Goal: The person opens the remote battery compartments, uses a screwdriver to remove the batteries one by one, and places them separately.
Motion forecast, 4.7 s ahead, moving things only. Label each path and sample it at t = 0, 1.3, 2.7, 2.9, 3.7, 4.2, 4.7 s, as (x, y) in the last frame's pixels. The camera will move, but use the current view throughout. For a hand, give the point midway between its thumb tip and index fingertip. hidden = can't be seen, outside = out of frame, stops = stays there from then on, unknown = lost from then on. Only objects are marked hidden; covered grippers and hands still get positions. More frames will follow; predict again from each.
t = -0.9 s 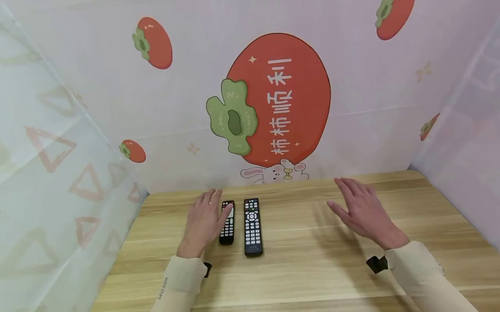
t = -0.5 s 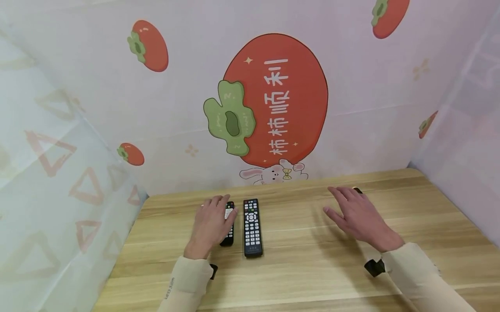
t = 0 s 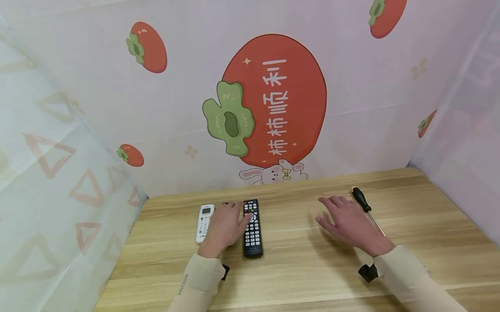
large black remote control: (252, 228) (252, 228) (264, 228) (266, 228) (279, 237) (285, 240) (288, 239)
left hand: (243, 209) (252, 219) (266, 222) (270, 224) (279, 237) (284, 241) (282, 241)
right hand: (316, 210) (312, 218) (309, 218) (309, 217) (299, 226) (296, 231) (295, 235)

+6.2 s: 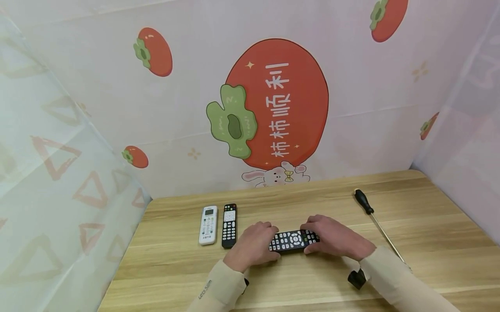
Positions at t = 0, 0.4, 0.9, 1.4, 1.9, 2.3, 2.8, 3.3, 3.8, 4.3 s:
large black remote control: (292, 240) (292, 240) (292, 239) (293, 238) (292, 238) (292, 236) (290, 234) (291, 232) stops
left hand: (275, 248) (275, 246) (277, 246) (277, 245) (276, 243) (274, 242) (272, 241) (273, 237) stops
right hand: (299, 242) (299, 241) (301, 241) (303, 240) (304, 239) (304, 237) (303, 234) stops

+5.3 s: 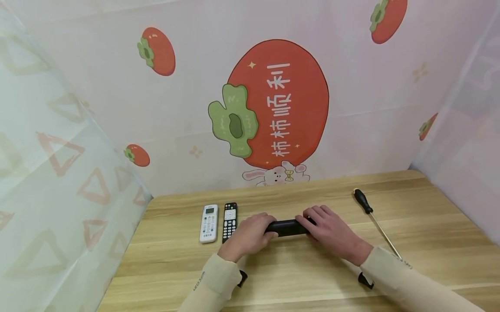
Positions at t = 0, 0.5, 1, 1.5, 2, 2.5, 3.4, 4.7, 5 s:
large black remote control: (290, 227) (289, 229) (289, 230) (289, 228) (289, 225) (289, 223) (288, 224) (284, 215) (284, 215)
right hand: (298, 224) (296, 225) (297, 233) (295, 230) (294, 226) (297, 223) (301, 221) (297, 200) (299, 200)

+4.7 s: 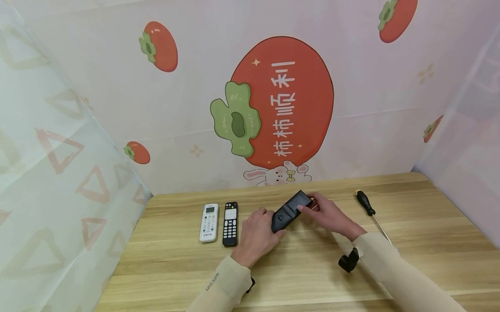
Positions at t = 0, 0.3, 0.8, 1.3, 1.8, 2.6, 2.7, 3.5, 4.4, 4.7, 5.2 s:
large black remote control: (285, 216) (286, 216) (286, 218) (287, 218) (288, 225) (291, 229) (291, 229) (285, 220) stops
black battery cover: (277, 224) (278, 224) (279, 227) (280, 228) (281, 241) (290, 245) (290, 245) (286, 235) stops
left hand: (276, 225) (277, 227) (277, 228) (281, 228) (282, 222) (285, 224) (284, 224) (276, 214) (275, 210) (275, 211) (274, 216)
right hand: (299, 201) (301, 201) (303, 201) (303, 199) (300, 199) (293, 198) (292, 197) (287, 210) (287, 210) (287, 213) (287, 215)

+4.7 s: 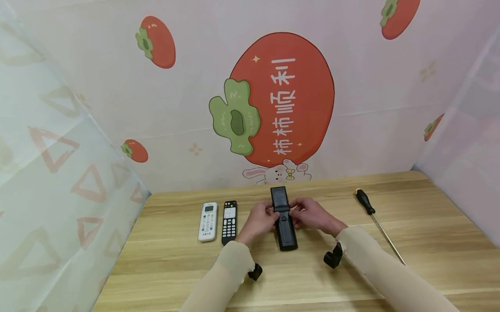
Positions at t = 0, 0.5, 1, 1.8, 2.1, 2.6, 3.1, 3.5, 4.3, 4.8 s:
left hand: (274, 210) (274, 215) (278, 221) (278, 223) (280, 228) stops
right hand: (287, 212) (287, 214) (287, 216) (286, 218) (286, 218) (286, 218) (286, 219) (286, 219) (283, 226) (282, 226)

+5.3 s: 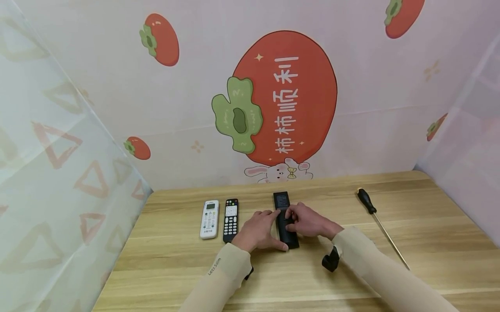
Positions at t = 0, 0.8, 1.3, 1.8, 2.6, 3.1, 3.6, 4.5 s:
black battery cover: (287, 229) (287, 228) (286, 223) (313, 207) (335, 200) stops
right hand: (283, 225) (286, 221) (287, 216) (311, 200) (332, 193) (337, 195) stops

